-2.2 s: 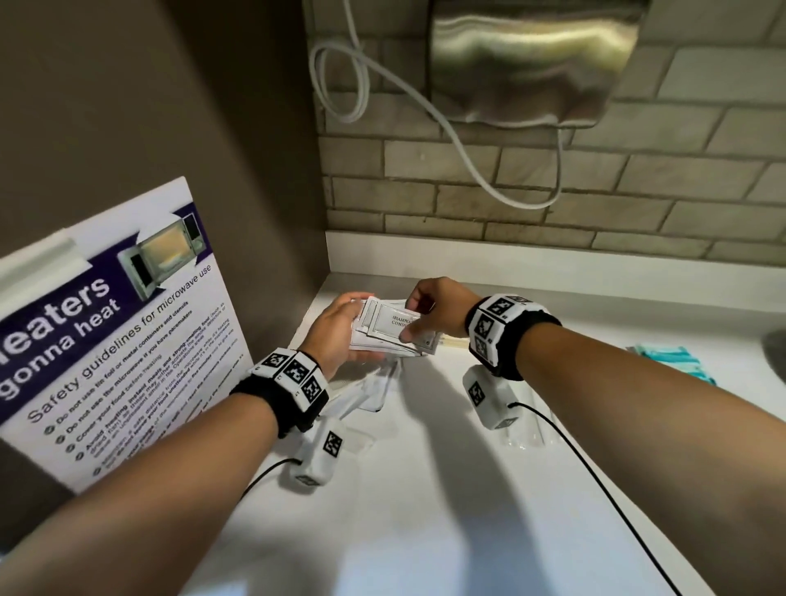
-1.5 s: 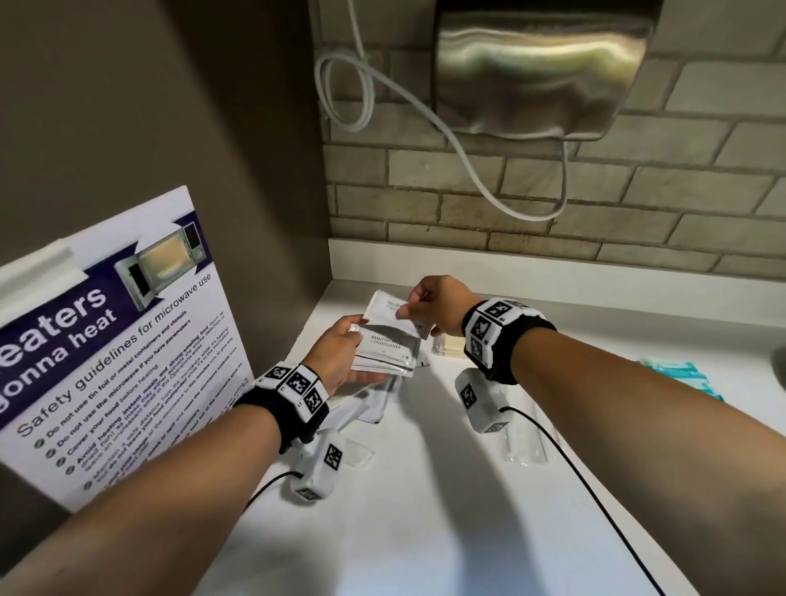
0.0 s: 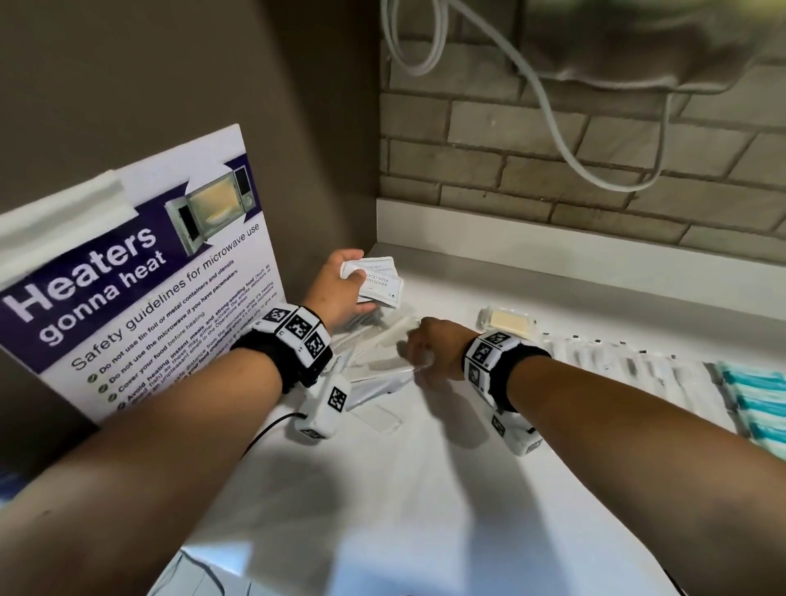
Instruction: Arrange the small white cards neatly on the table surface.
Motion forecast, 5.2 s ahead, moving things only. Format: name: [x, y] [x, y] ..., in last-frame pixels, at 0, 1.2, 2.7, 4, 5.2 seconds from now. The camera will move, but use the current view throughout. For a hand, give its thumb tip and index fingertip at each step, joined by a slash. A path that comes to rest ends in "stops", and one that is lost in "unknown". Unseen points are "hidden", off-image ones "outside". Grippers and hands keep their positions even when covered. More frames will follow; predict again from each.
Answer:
stack of white shampoo sachets: [375, 281] [383, 278] [462, 416] [474, 429] [480, 431]
left hand: [360, 272]/[363, 255] [367, 271]/[372, 253] [458, 424]/[459, 409] [462, 414]/[458, 417] [377, 313]/[358, 312]
right hand: [423, 375]/[416, 360] [414, 368]/[400, 365] [473, 445]/[484, 413] [494, 444]/[514, 430] [429, 340]/[426, 333]

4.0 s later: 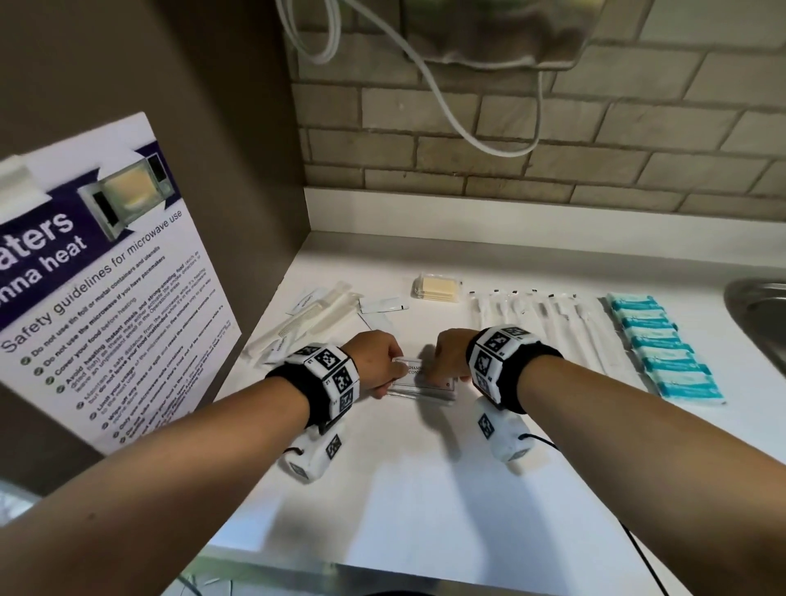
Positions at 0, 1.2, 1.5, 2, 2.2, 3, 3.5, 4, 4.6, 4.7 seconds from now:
small white toothpaste sachets: hidden hidden hidden [339, 255] [354, 274] [341, 280] [314, 264] [307, 275] [306, 270] [304, 269]
left hand: [404, 369]/[401, 372] [319, 296]/[301, 297] [313, 287]/[310, 284] [347, 256]/[345, 242] [347, 265]/[344, 256] [326, 271]/[326, 264] [296, 258]/[299, 246] [288, 269]/[294, 258] [287, 262]/[292, 250] [284, 262]/[289, 250]
right hand: [438, 393]/[453, 378] [371, 314]/[368, 308] [373, 309]/[379, 304] [391, 311]/[384, 285] [401, 308]/[383, 286] [362, 302]/[346, 276] [380, 328]/[380, 330] [371, 340]/[377, 326] [366, 328]/[362, 319] [368, 336]/[355, 324]

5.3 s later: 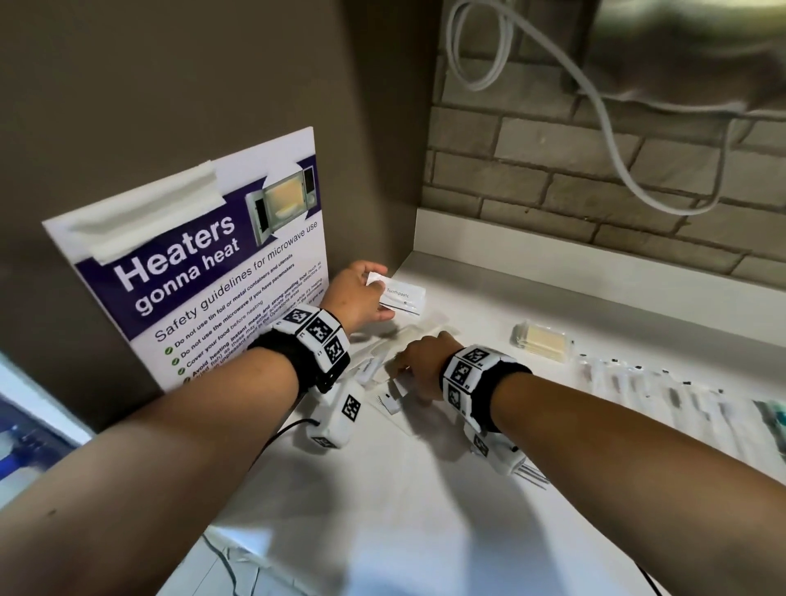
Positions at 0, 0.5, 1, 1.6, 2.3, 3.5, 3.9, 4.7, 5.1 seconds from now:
small white toothpaste sachets: [398, 294] [401, 319] [433, 321] [419, 309] [414, 312] [408, 285] [398, 253] [396, 269] [399, 281]
single white toothpaste sachet: [391, 401] [449, 337] [479, 289] [454, 303] [450, 314] hidden hidden hidden hidden
single white toothpaste sachet: [423, 366] [435, 347] [465, 292] [440, 285] hidden hidden hidden hidden hidden
single white toothpaste sachet: hidden hidden hidden hidden hidden [370, 368] hidden hidden [406, 346]
left hand: [382, 284]/[388, 272] [394, 311]/[406, 300] [414, 312]/[428, 301] [430, 307]/[428, 291] [403, 305]/[416, 294] [411, 296]/[407, 280] [383, 260]/[391, 235] [379, 276]/[393, 250] [384, 290]/[399, 267]
right hand: [399, 373]/[399, 383] [450, 351]/[445, 346] [472, 310]/[475, 304] [444, 302]/[458, 291] [456, 338]/[448, 311] [410, 283]/[434, 277] [381, 386]/[388, 369] [391, 369]/[403, 373] [416, 341]/[414, 346]

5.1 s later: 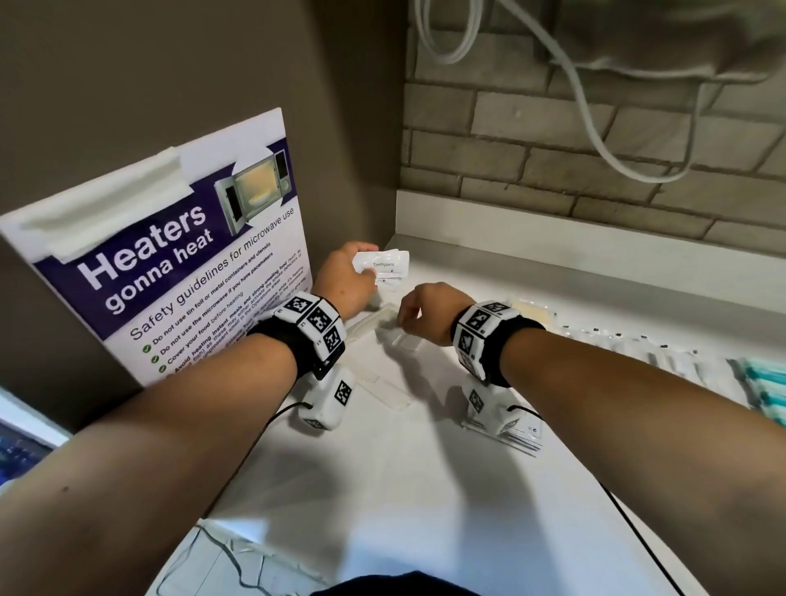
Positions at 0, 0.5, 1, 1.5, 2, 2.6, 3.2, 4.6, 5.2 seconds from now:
small white toothpaste sachets: [382, 264] [406, 270] [397, 263] [392, 264] [439, 285] [507, 323] [527, 341] [519, 359] [517, 358]
single white toothpaste sachet: [393, 329] [421, 323] [421, 324] [409, 333] [454, 290] hidden hidden hidden hidden
left hand: [368, 275]/[381, 250] [390, 281]/[402, 255] [379, 274]/[390, 247] [377, 276]/[390, 251] [417, 290]/[438, 275] [500, 320]/[496, 302] [517, 345]/[514, 335] [498, 354]/[514, 338] [494, 350]/[504, 348]
right hand: [402, 323]/[401, 328] [436, 313]/[434, 317] [442, 322]/[437, 322] [429, 338]/[422, 326] [468, 287]/[465, 278] [514, 353]/[521, 299] [525, 363]/[532, 349] [532, 371]/[530, 356] [541, 368]/[537, 355]

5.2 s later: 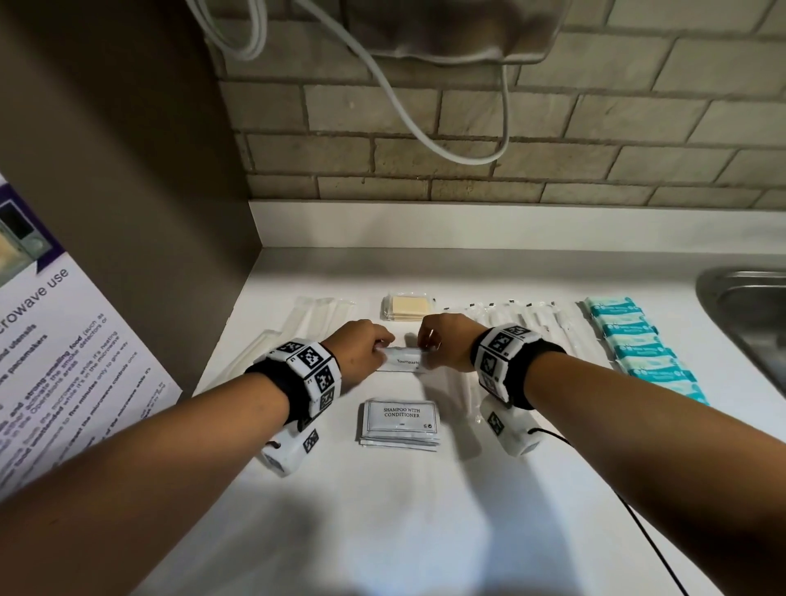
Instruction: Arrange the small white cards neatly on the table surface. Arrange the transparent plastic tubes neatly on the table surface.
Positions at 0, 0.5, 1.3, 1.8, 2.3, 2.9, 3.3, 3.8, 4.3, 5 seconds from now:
stack of white shampoo sachets: [400, 424] [400, 424] [400, 424] [400, 424] [401, 419] [410, 389] stops
small white toothpaste sachets: [400, 359] [406, 339] stops
long clear plastic packet: [337, 326] [337, 326] [337, 326] [337, 326] [337, 326] [337, 326] [337, 326] [334, 333] [330, 339] [350, 353]
long clear plastic packet: [317, 326] [317, 326] [317, 326] [317, 326] [317, 326] [317, 326] [317, 326] [313, 330] [309, 335] [318, 358]
left hand: [381, 354]/[391, 347] [390, 338]/[386, 321] [392, 340]/[380, 326] [405, 340]/[394, 323] [380, 457]/[390, 403] [392, 412]/[394, 383] [399, 404]/[396, 373] [377, 359]/[376, 327] [292, 383]/[314, 364] [311, 398]/[334, 383]
right hand: [426, 360]/[422, 347] [431, 349]/[430, 335] [431, 341]/[435, 336] [416, 367]/[419, 344] [424, 463]/[418, 402] [438, 420]/[429, 388] [440, 405]/[427, 371] [382, 361]/[386, 325] [307, 433]/[321, 376] [325, 440]/[341, 413]

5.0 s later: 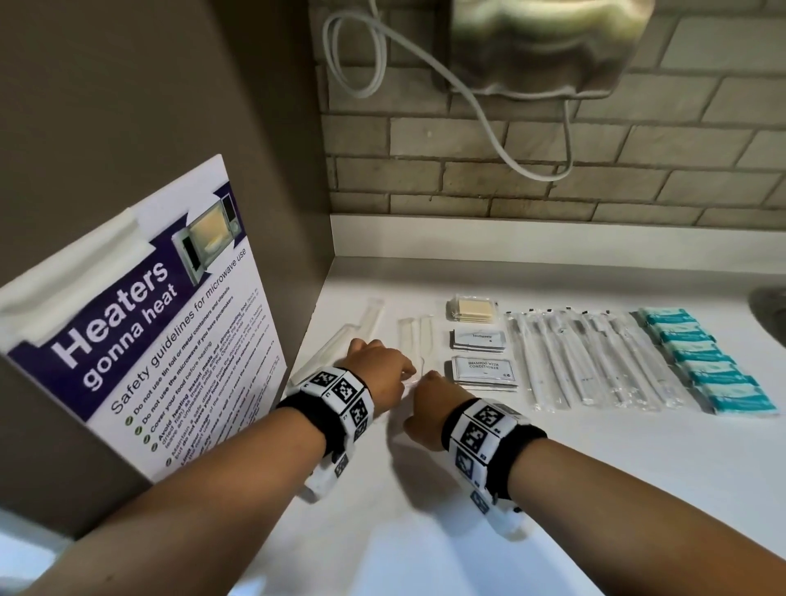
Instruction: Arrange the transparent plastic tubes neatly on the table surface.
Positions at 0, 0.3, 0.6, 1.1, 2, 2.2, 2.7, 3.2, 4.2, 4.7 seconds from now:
long clear plastic packet: hidden hidden hidden hidden [346, 403] [346, 400] [376, 341] [375, 311] [375, 343] [379, 332]
long clear plastic packet: [323, 354] [323, 354] [323, 354] [323, 354] [340, 340] [340, 340] [339, 297] [357, 333] [352, 329] [349, 332]
left hand: [397, 380]/[414, 369] [403, 383]/[411, 373] [399, 394]/[411, 375] [405, 393]/[411, 372] [327, 359]/[328, 354] [322, 360]/[328, 351] [335, 327]/[332, 313] [343, 336]/[340, 325] [361, 358]/[358, 346] [341, 362]/[330, 360]
right hand: [413, 414]/[422, 394] [417, 410]/[424, 381] [416, 411]/[420, 400] [415, 410]/[426, 399] [367, 410]/[370, 396] [369, 416]/[362, 407] [407, 321]/[414, 325] [412, 309]/[416, 315] [384, 369]/[382, 360] [360, 364]/[365, 368]

